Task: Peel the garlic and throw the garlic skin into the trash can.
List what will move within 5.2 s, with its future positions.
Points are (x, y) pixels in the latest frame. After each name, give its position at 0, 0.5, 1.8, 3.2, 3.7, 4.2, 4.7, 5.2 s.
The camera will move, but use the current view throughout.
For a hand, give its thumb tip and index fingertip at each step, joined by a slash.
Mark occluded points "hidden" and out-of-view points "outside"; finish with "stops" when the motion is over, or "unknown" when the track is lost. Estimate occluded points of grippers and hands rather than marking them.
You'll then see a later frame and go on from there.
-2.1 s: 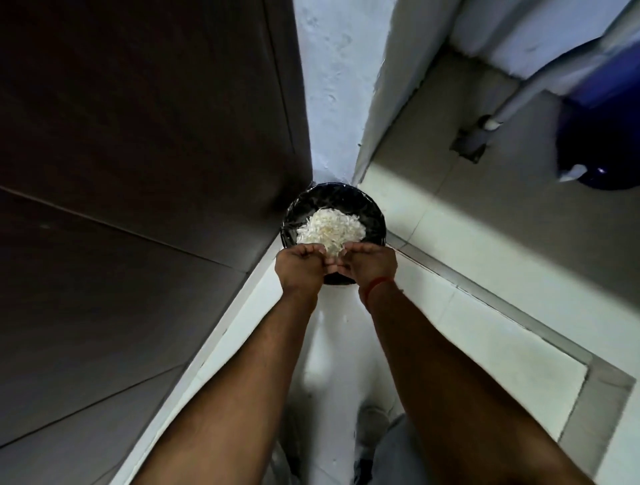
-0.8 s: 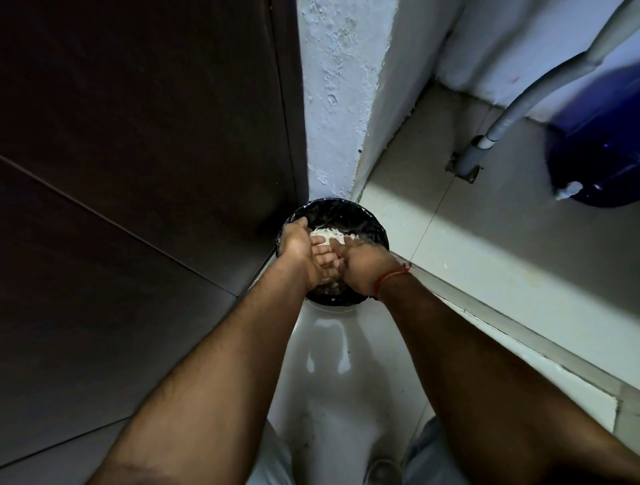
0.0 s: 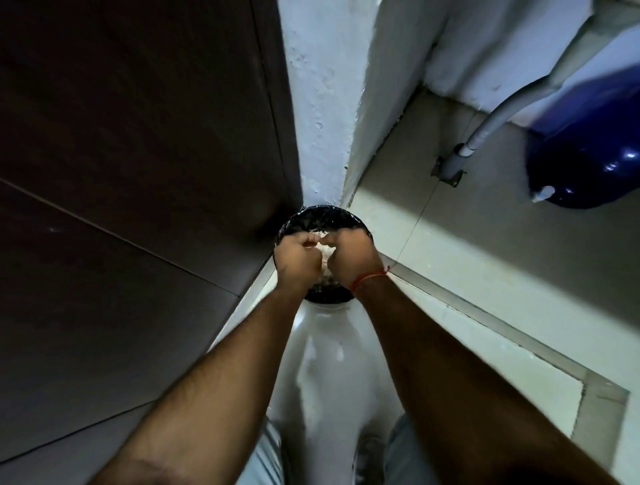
left hand: (319, 258)/(324, 246) (504, 234)/(428, 232) unknown
right hand: (336, 256)/(323, 249) (526, 256)/(514, 206) unknown

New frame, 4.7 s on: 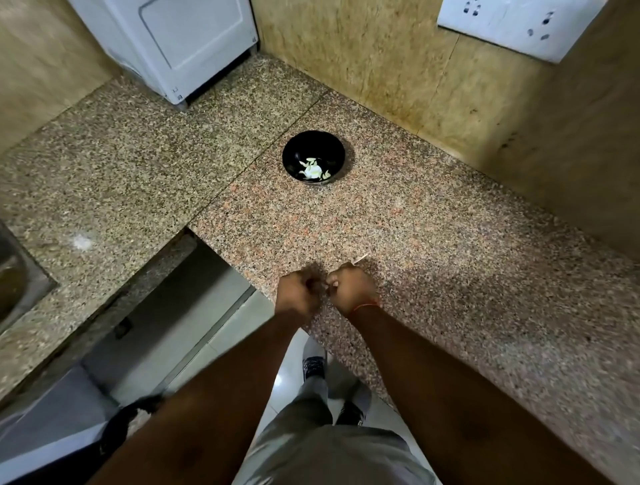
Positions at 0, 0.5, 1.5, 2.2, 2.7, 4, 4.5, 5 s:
small garlic clove: (325, 285) (329, 291) (345, 319) (342, 321) (342, 321) (350, 315) (350, 312) (350, 304)
left hand: (316, 286)/(320, 280) (320, 307)/(324, 295) (339, 328)/(341, 329) (335, 327)/(333, 328) (333, 325)/(331, 327) (340, 314)/(343, 318) (341, 310)/(345, 314) (345, 307)/(346, 312)
right hand: (330, 289)/(327, 287) (346, 299)/(336, 291) (360, 323)/(349, 329) (355, 320)/(355, 330) (353, 319)/(352, 326) (357, 317)/(354, 315) (355, 314)/(352, 311) (351, 309)/(353, 297)

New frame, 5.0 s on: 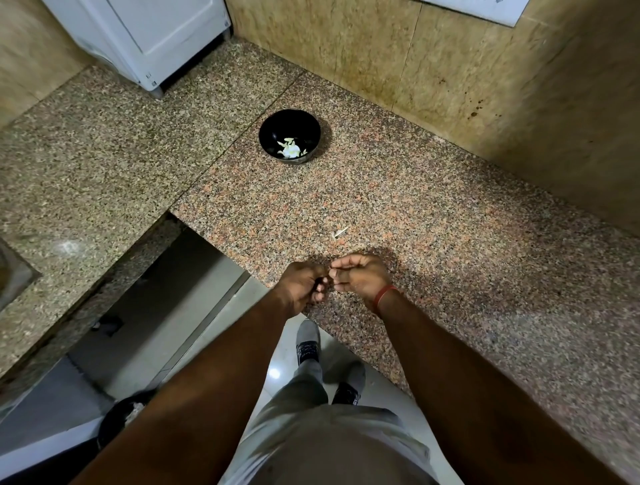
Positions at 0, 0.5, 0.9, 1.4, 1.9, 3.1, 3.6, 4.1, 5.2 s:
small garlic clove: (331, 273) (337, 266) (337, 264) (337, 270) (339, 271) (344, 263) (344, 266) (367, 248) (361, 250)
bits of garlic skin: hidden hidden hidden hidden hidden hidden hidden (318, 272) (330, 279)
left hand: (326, 276)/(326, 279) (325, 268)/(327, 275) (319, 275)/(328, 275) (328, 281)/(332, 276) (332, 277)/(332, 279) (325, 275)/(332, 271) (339, 272)/(339, 269) (314, 274)/(322, 273) (320, 284)/(330, 282)
right hand: (332, 276)/(333, 265) (337, 271)/(338, 262) (343, 269)/(343, 262) (343, 275)/(343, 270) (345, 276)/(346, 272) (347, 269)/(346, 268) (349, 271)/(346, 273) (367, 252)/(368, 248) (340, 282)/(336, 286)

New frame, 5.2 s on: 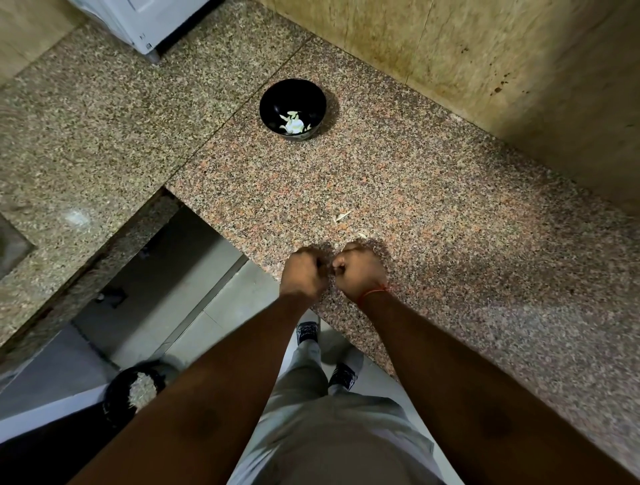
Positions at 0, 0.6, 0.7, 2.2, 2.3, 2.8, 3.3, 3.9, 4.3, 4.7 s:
bits of garlic skin: (329, 266) (322, 268) (315, 272) (78, 439) (96, 431) (132, 406) hidden hidden hidden hidden
left hand: (318, 270)/(329, 268) (316, 280)/(317, 275) (314, 283)/(312, 277) (82, 445)/(72, 449) (100, 435)/(92, 436) unknown
right hand: (339, 269)/(335, 273) (340, 271)/(339, 264) (330, 278)/(333, 269) (90, 423)/(85, 424) (100, 419)/(97, 419) (134, 405)/(133, 406) (115, 408)/(112, 402) (64, 388)/(65, 371) (187, 313)/(187, 288) (347, 269)/(342, 246)

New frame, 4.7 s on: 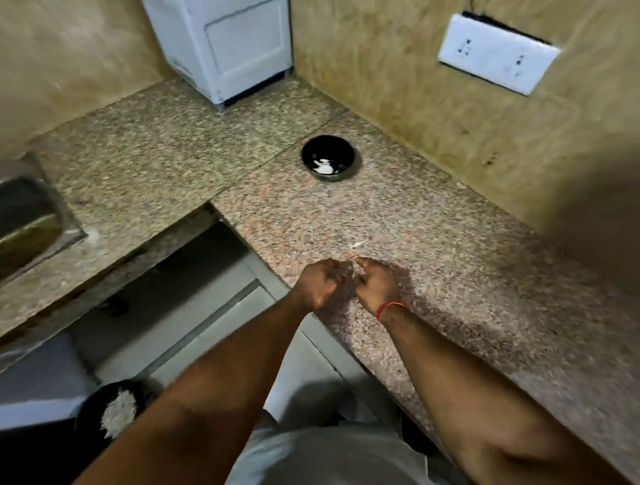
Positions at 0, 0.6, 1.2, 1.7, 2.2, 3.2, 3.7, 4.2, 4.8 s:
small garlic clove: hidden (384, 247) (351, 174) (339, 156) hidden hidden hidden hidden hidden
slender garlic clove: (358, 244) (358, 244) (358, 244) (358, 244) (355, 245) (377, 243) (360, 244) (353, 254) (358, 297)
left hand: (340, 278)/(342, 278) (349, 255)/(351, 235) (320, 224)/(322, 197) (319, 223)/(323, 194) (355, 243)/(352, 244) (374, 248)/(376, 247) (356, 250)/(360, 251) (347, 256)/(346, 256) (358, 295)/(353, 284)
right hand: (361, 282)/(359, 264) (385, 257)/(381, 264) (351, 182)/(348, 179) (346, 163)/(342, 159) (360, 237)/(370, 249) (382, 243)/(380, 239) (381, 247)/(380, 242) (378, 253)/(381, 246) (369, 297)/(361, 297)

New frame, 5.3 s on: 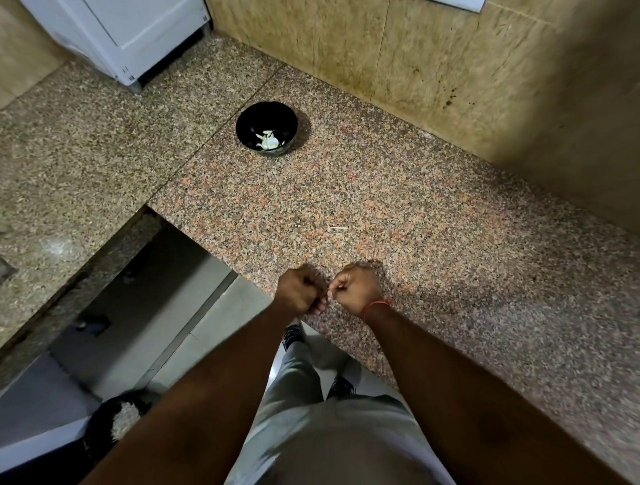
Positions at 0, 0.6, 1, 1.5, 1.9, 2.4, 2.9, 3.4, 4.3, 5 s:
slender garlic clove: (328, 293) (328, 292) (327, 289) (327, 290) (329, 289) (330, 294) (329, 289) (330, 290) (337, 282) (336, 282)
left hand: (320, 295)/(318, 297) (321, 296)/(320, 297) (323, 293)/(314, 298) (325, 293)/(314, 297) (320, 295)/(315, 295) (322, 299)/(325, 301) (323, 294)/(325, 295) (325, 294)/(323, 298) (337, 288)/(330, 294) (333, 288)/(329, 291)

